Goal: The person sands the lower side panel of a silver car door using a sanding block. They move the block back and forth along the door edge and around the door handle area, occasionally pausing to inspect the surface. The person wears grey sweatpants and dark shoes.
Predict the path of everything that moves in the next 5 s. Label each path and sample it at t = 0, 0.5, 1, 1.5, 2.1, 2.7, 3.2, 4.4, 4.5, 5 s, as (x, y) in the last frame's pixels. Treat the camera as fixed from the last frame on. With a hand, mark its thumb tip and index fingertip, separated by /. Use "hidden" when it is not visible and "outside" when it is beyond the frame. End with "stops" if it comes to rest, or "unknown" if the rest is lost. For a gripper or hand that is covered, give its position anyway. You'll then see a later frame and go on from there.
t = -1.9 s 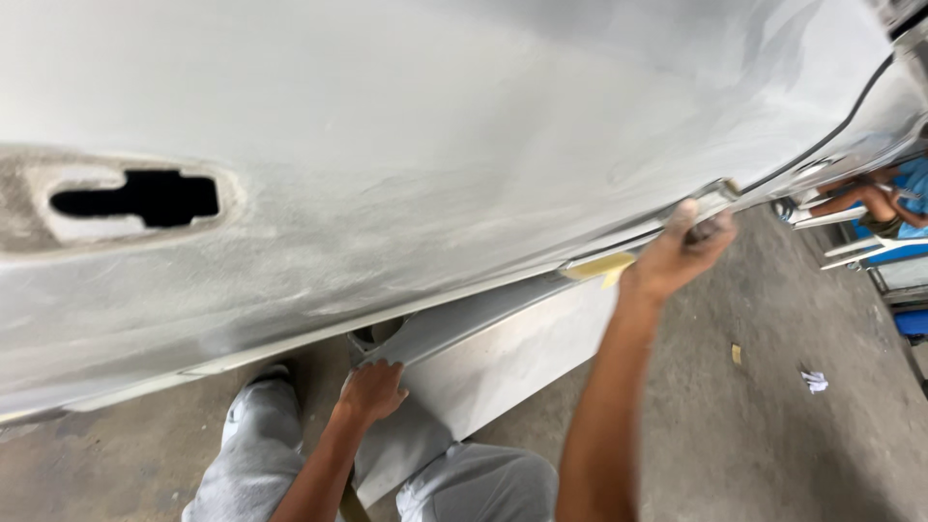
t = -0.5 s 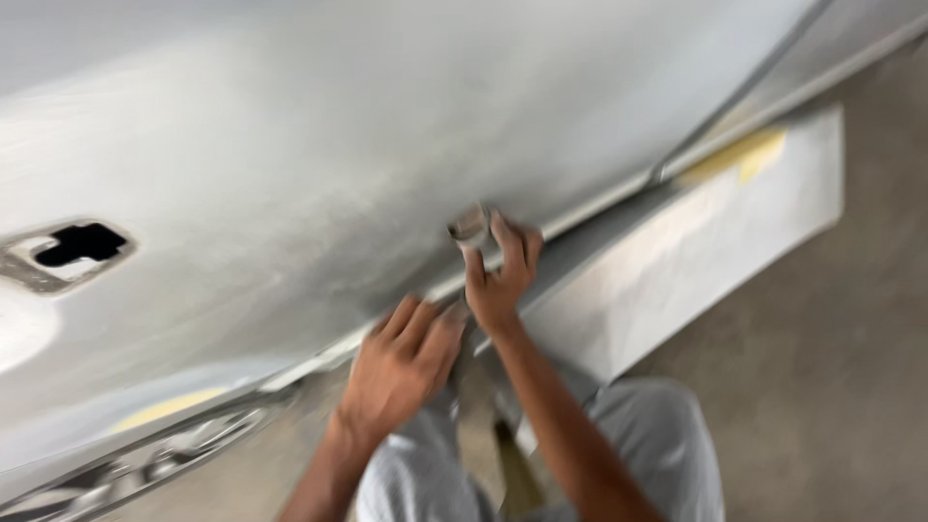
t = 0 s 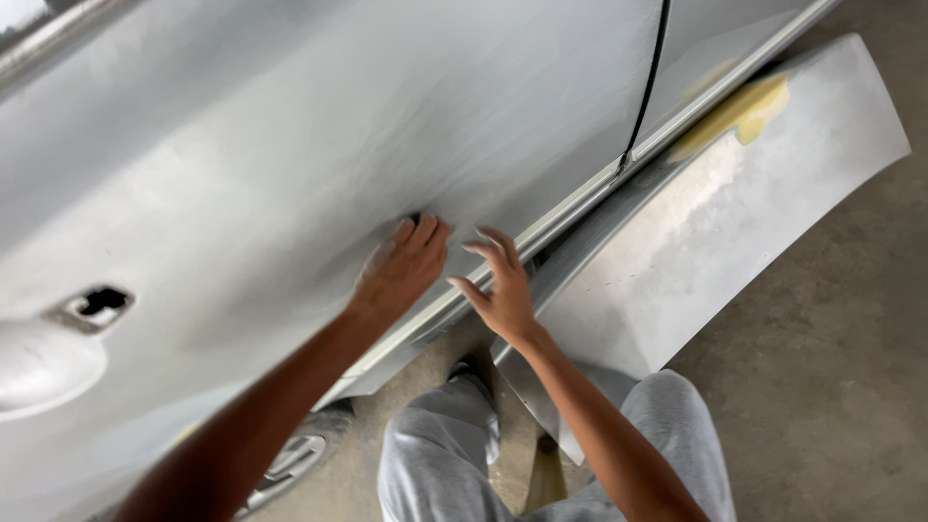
sandpaper-wrapped sanding block: (406, 232) (386, 227) (470, 138) (510, 117) (497, 132) (462, 175) (498, 154) (465, 204) (367, 275) (418, 234)
left hand: (406, 255)/(414, 247) (389, 240)/(392, 237) (484, 168)/(487, 161) (509, 155)/(512, 151) (500, 172)/(502, 170) (462, 207)/(467, 202) (496, 193)/(501, 186) (463, 235)/(481, 216) (351, 304)/(381, 279) (414, 270)/(437, 249)
right hand: (460, 285)/(474, 259) (528, 386)/(521, 364) (530, 387)/(520, 363) (537, 381)/(527, 357) (529, 389)/(521, 366) (531, 396)/(523, 371) (523, 397)/(514, 372) (525, 405)/(515, 379) (524, 411)/(514, 385) (520, 405)/(511, 379)

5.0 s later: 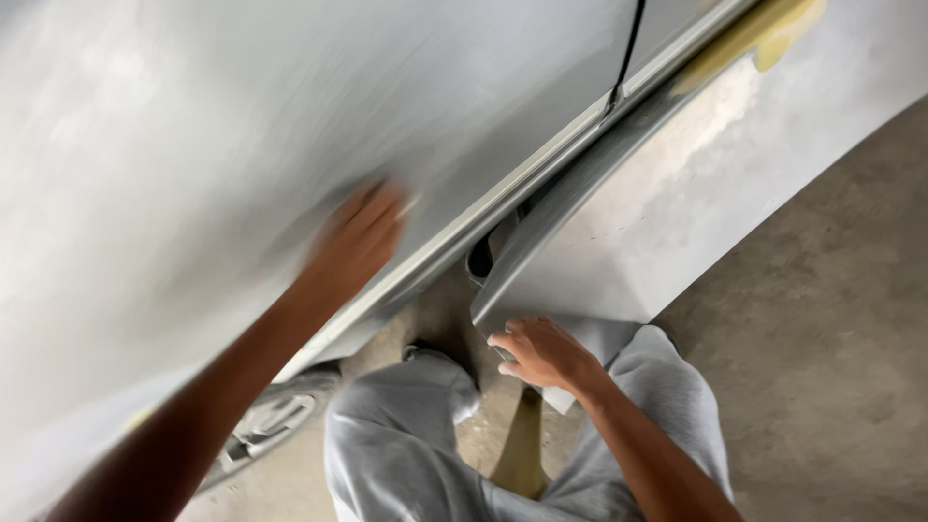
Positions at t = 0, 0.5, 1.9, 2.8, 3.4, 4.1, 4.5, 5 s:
sandpaper-wrapped sanding block: (380, 196) (409, 101) (111, 184) (162, 25) (37, 131) (58, 129) outside outside
left hand: (379, 236)/(402, 212) (412, 142)/(441, 118) (101, 205)/(117, 192) (217, 84)/(182, 53) (115, 175)/(60, 152) (150, 132)/(105, 126) (67, 144)/(22, 126) outside
right hand: (502, 369)/(494, 341) (515, 364)/(508, 339) (517, 371)/(507, 346) (527, 360)/(517, 336) (525, 354)/(516, 330) (534, 354)/(526, 328) (527, 351)/(517, 324) (523, 353)/(515, 328)

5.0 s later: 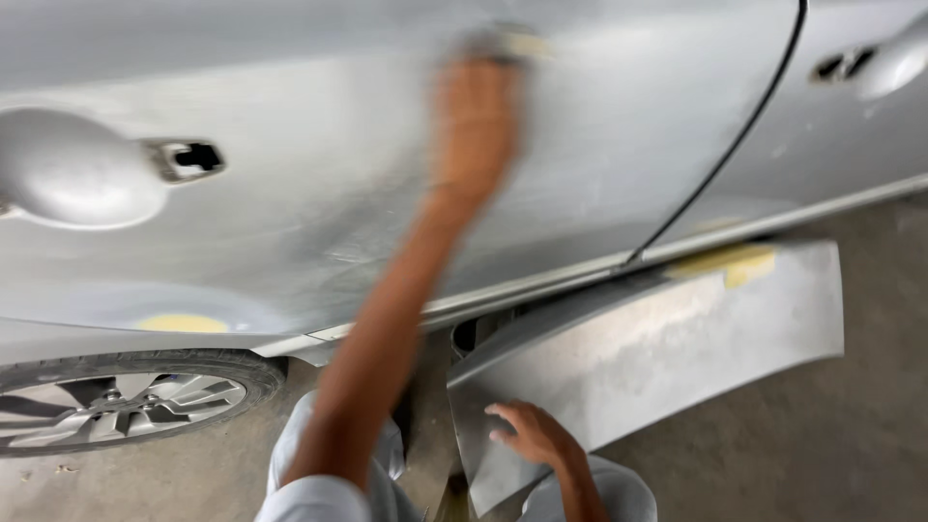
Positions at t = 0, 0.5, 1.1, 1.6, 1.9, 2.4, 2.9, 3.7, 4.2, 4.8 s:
sandpaper-wrapped sanding block: (506, 51) (610, 34) (567, 35) (570, 88) (252, 59) (188, 64) (287, 63) (394, 72) (304, 120) (303, 155)
left hand: (503, 101)/(499, 79) (603, 69)/(602, 50) (557, 60)/(555, 44) (559, 100)/(563, 76) (424, 122)/(418, 99) (381, 120)/(373, 94) (318, 127)/(307, 95) (396, 110)/(416, 83) (297, 147)/(283, 149) (301, 171)/(285, 174)
right hand: (493, 434)/(490, 410) (497, 440)/(495, 414) (503, 443)/(501, 417) (503, 437)/(500, 412) (508, 451)/(503, 425) (508, 447)/(505, 421) (509, 441)/(507, 417) (500, 447)/(496, 424) stops

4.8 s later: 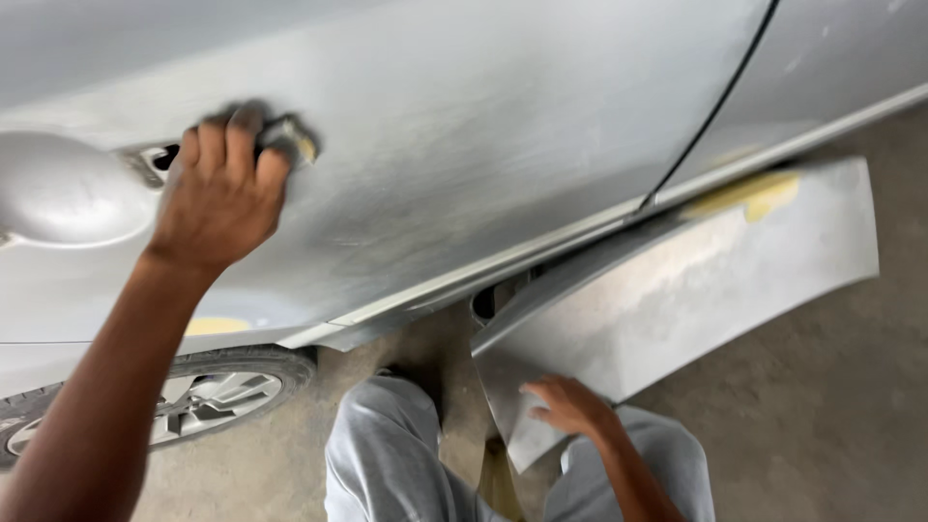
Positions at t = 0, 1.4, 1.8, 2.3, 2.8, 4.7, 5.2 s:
sandpaper-wrapped sanding block: (283, 141) (364, 90) (315, 144) (517, 66) (514, 113) hidden hidden
left hand: (284, 157)/(269, 163) (385, 112)/(387, 91) (303, 178)/(297, 181) (507, 110)/(511, 81) (499, 144)/(497, 119) (440, 328)/(441, 325) (404, 331)/(403, 329)
right hand: (529, 413)/(521, 389) (511, 418)/(510, 393) (529, 384)/(530, 371) (506, 395)/(505, 377) (509, 407)/(508, 389) unknown

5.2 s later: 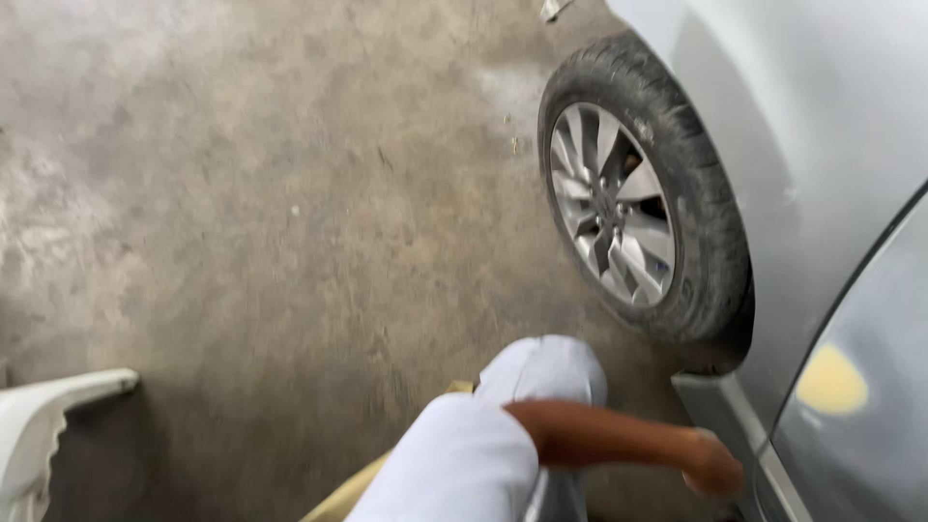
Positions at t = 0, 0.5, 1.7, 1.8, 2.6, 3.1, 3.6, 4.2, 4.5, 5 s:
sandpaper-wrapped sanding block: hidden hidden outside (924, 470) outside outside outside outside outside outside
left hand: (730, 500)/(724, 485) (689, 502)/(685, 481) (794, 484)/(843, 491) (787, 487)/(834, 480) (781, 471)/(837, 453) (781, 473)/(841, 460) (782, 477)/(840, 463) (779, 476)/(846, 476) (767, 459)/(838, 473) (777, 464)/(844, 478)

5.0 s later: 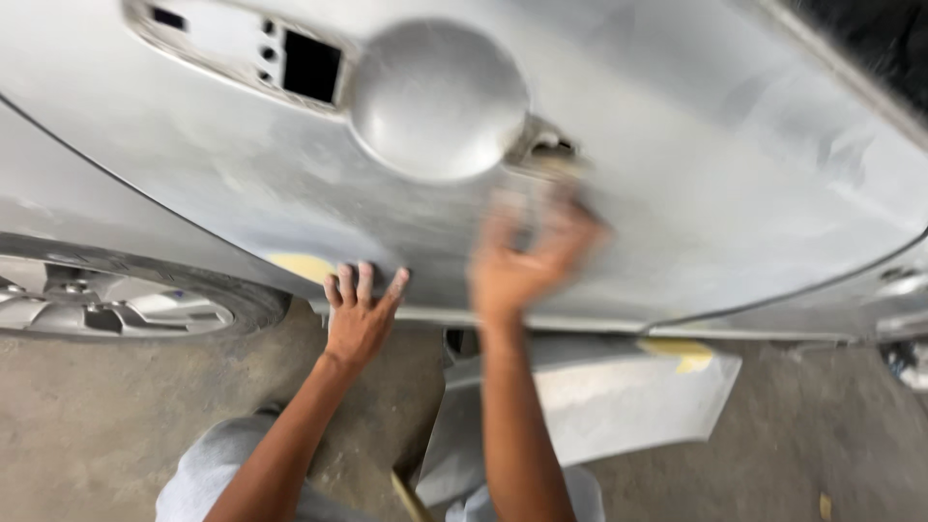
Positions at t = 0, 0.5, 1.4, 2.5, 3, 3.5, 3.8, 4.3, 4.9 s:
sandpaper-wrapped sanding block: (542, 196) (666, 229) (641, 201) (579, 196) (448, 158) (463, 172) (697, 250) (675, 243) (663, 278)
left hand: (394, 300)/(408, 272) (383, 304)/(410, 272) stops
right hand: (534, 211)/(566, 207) (641, 216)/(677, 225) (607, 209)/(654, 199) (561, 213)/(596, 200) (477, 211)/(495, 192) (492, 205)/(518, 185) (673, 225)/(713, 233) (643, 224)/(683, 228) (643, 254)/(674, 265)

